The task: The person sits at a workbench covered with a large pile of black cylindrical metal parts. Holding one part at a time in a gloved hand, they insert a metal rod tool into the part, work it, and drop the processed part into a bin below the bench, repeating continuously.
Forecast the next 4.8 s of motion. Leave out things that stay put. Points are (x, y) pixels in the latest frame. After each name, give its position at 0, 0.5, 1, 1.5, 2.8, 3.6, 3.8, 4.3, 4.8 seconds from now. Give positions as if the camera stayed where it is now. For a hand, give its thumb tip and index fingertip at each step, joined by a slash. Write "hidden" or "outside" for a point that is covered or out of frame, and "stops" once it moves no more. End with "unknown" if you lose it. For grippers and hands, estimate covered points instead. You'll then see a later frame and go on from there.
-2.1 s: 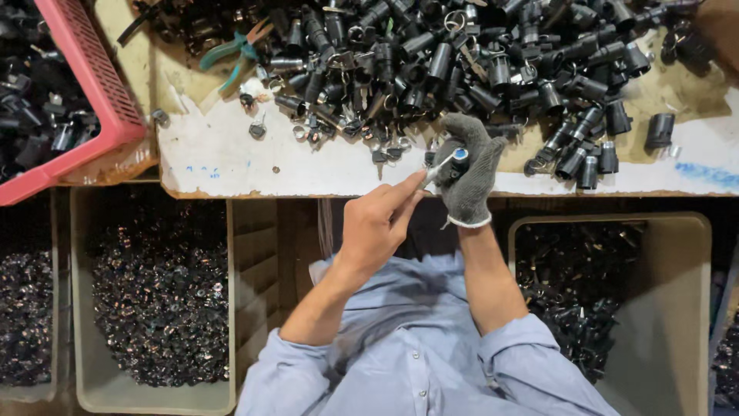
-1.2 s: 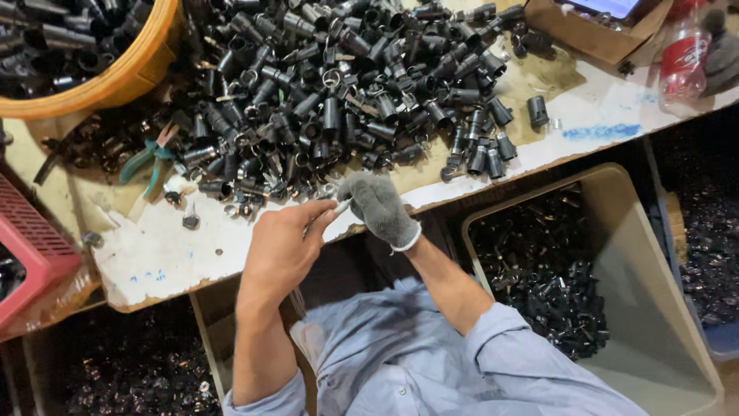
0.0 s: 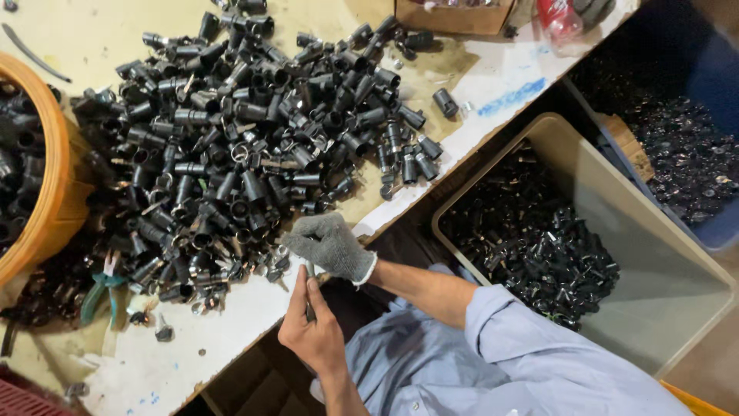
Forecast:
metal rod tool: (309, 289) (321, 279) (296, 272) (288, 271) (310, 273) (296, 267) (294, 267) (306, 278) (311, 273)
black cylindrical lock part: hidden hidden (316, 223) (318, 219) (317, 233) (314, 239) (314, 240) hidden hidden
left hand: (310, 280)/(298, 267) (317, 265)/(301, 250) (299, 280)/(290, 261) (288, 285)/(284, 265) (299, 267)/(307, 248) (300, 280)/(289, 268) (295, 278)/(286, 268) (308, 274)/(297, 266) (313, 274)/(300, 263)
right hand: (284, 240)/(296, 245) (291, 230)/(293, 229) (321, 197)/(296, 204) (328, 188)/(297, 198) (309, 231)/(310, 233) (338, 214)/(294, 224) (337, 218)/(297, 231) (292, 233)/(301, 238) (292, 231)/(302, 235)

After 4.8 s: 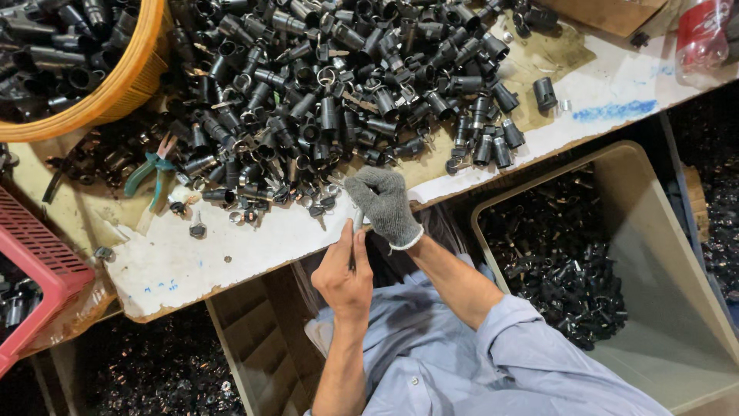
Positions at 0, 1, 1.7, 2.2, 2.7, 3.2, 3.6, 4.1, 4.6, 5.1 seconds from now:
metal rod tool: (356, 231) (358, 229) (337, 212) (231, 239) (234, 242) (229, 252) (232, 222) (240, 220) stops
black cylindrical lock part: hidden hidden hidden (370, 167) (366, 171) (362, 174) (365, 174) (383, 158) (378, 162) (380, 163)
left hand: (358, 233)/(347, 219) (362, 231)/(350, 217) (338, 226)/(335, 209) (216, 244)/(226, 223) (226, 250)/(223, 237) (240, 258)/(218, 242) (238, 226)/(215, 213) (250, 228)/(229, 217) stops
right hand: (346, 185)/(353, 192) (346, 177)/(361, 191) (356, 173)/(346, 172) (360, 179)/(356, 147) (342, 175)/(353, 137) (349, 176)/(355, 145) (352, 174)/(356, 160) (368, 164)/(386, 145) (357, 165)/(374, 143) (360, 166)/(372, 145)

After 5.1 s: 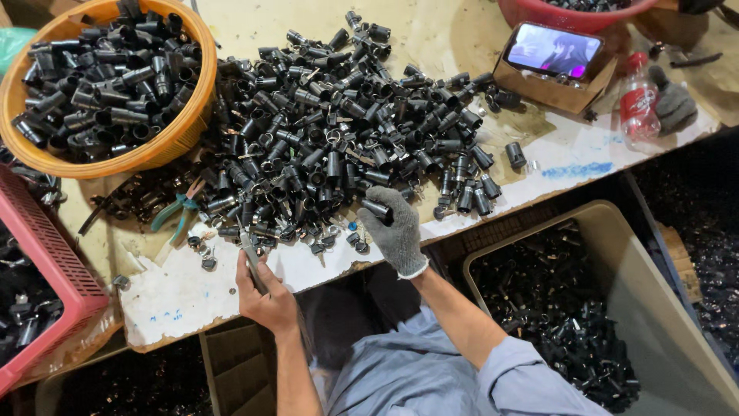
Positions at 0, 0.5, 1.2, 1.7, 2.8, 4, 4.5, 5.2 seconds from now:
metal rod tool: (252, 259) (252, 260) (252, 261) (254, 261) (253, 259) (336, 261) (364, 217) (367, 214)
left hand: (260, 263)/(240, 252) (260, 264)/(241, 253) (260, 264)/(240, 253) (261, 264)/(243, 253) (260, 264)/(242, 252) (338, 268)/(329, 250) (366, 237)/(360, 217) (369, 239)/(364, 217)
right hand: (360, 212)/(371, 195) (359, 215)/(365, 195) (365, 207)/(370, 184) (382, 218)/(378, 180) (388, 196)/(379, 178) (394, 185)/(383, 176) (387, 186)/(374, 179) (386, 184)/(374, 178)

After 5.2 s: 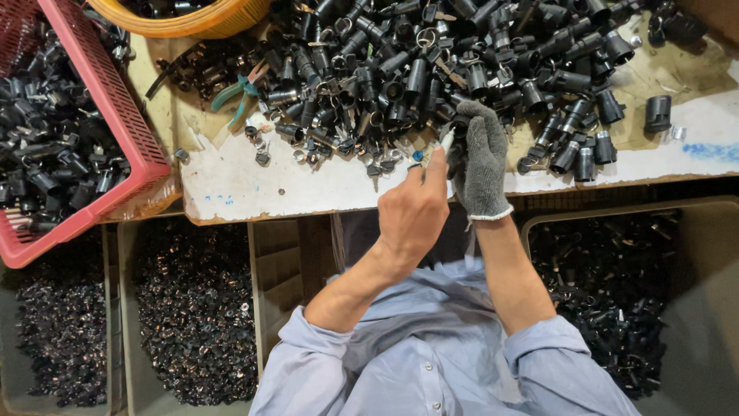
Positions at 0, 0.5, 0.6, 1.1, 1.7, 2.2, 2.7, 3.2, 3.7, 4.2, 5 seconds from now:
metal rod tool: (443, 146) (452, 141) (452, 141) (460, 142) (469, 154) (451, 170) (343, 160) (350, 161) (349, 153) (349, 157) (348, 160)
black cylindrical lock part: (460, 131) (469, 138) (468, 139) (468, 147) (479, 135) (473, 144) (526, 113) (526, 108) (526, 103) hidden hidden
left hand: (437, 176)/(439, 148) (444, 185)/(452, 150) (445, 183)/(451, 150) (450, 153)/(450, 157) (476, 176)/(474, 151) (438, 194)/(442, 169) (348, 169)/(335, 153) stops
right hand: (477, 113)/(464, 102) (486, 114)/(470, 120) (485, 112)/(467, 124) (483, 114)/(467, 120) (467, 121)/(454, 119) (495, 121)/(477, 114) (499, 117)/(530, 94) (494, 114)/(519, 85) (503, 100)/(526, 86) outside (451, 147)/(462, 129)

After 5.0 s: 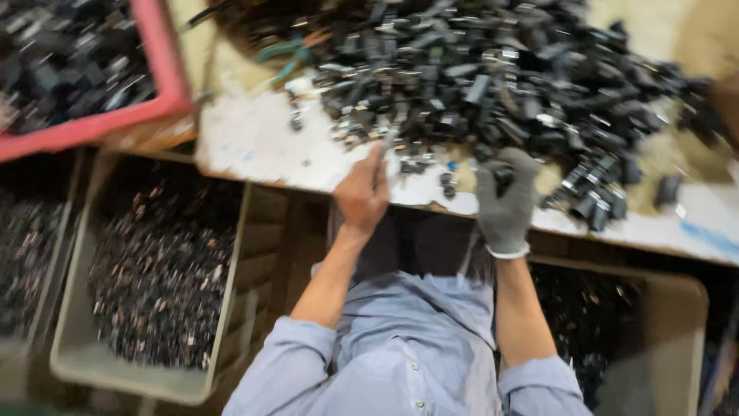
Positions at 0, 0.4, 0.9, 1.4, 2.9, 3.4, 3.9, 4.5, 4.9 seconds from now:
metal rod tool: (382, 153) (387, 148) (389, 152) (385, 144) (385, 153) (385, 155) (379, 157) (381, 156) (395, 179)
left hand: (381, 162)/(376, 144) (384, 161)/(379, 143) (389, 160)/(382, 143) (386, 155)/(375, 138) (385, 161)/(379, 146) (384, 164)/(379, 147) (379, 163)/(373, 147) (381, 162)/(377, 146) (398, 180)/(396, 165)
right hand: (486, 168)/(503, 154) (504, 182)/(515, 156) (474, 187)/(469, 168) outside (470, 160)/(486, 144) (517, 166)/(524, 152) (509, 181)/(522, 170) (515, 166)/(527, 156) (492, 181)/(498, 163)

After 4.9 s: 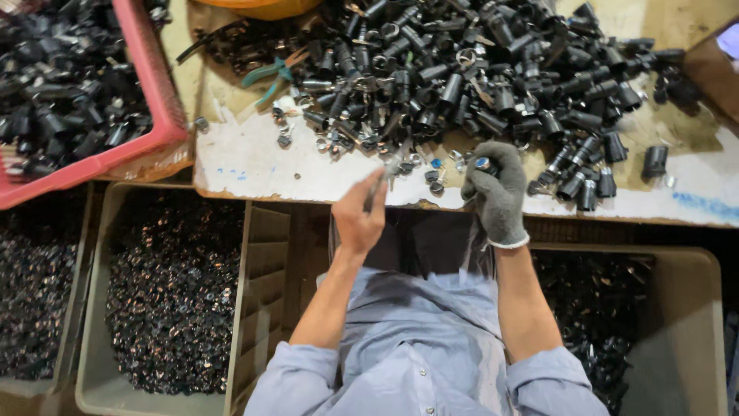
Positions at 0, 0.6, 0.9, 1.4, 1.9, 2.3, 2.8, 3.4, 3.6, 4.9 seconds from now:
metal rod tool: (381, 181) (457, 195) (453, 197) (449, 184) (460, 187) (461, 195) (463, 196) (462, 208) (467, 197) hidden
black cylindrical lock part: (484, 168) (482, 184) (474, 185) (459, 180) (470, 179) hidden hidden hidden hidden hidden
left hand: (384, 183)/(381, 168) (444, 213)/(446, 194) (446, 214)/(445, 196) (441, 203)/(443, 184) (449, 204)/(454, 188) (456, 208)/(458, 191) (463, 213)/(460, 194) (462, 217)/(462, 194) (462, 211)/(463, 187) (459, 219)/(467, 194)
right hand: (476, 173)/(479, 154) (502, 160)/(479, 173) (487, 164)/(474, 172) (465, 162)/(460, 166) (474, 165)/(470, 167) (474, 158)/(471, 164) (481, 155)/(478, 161) (480, 162)/(479, 164) (476, 168)/(478, 158) (474, 167)/(463, 171)

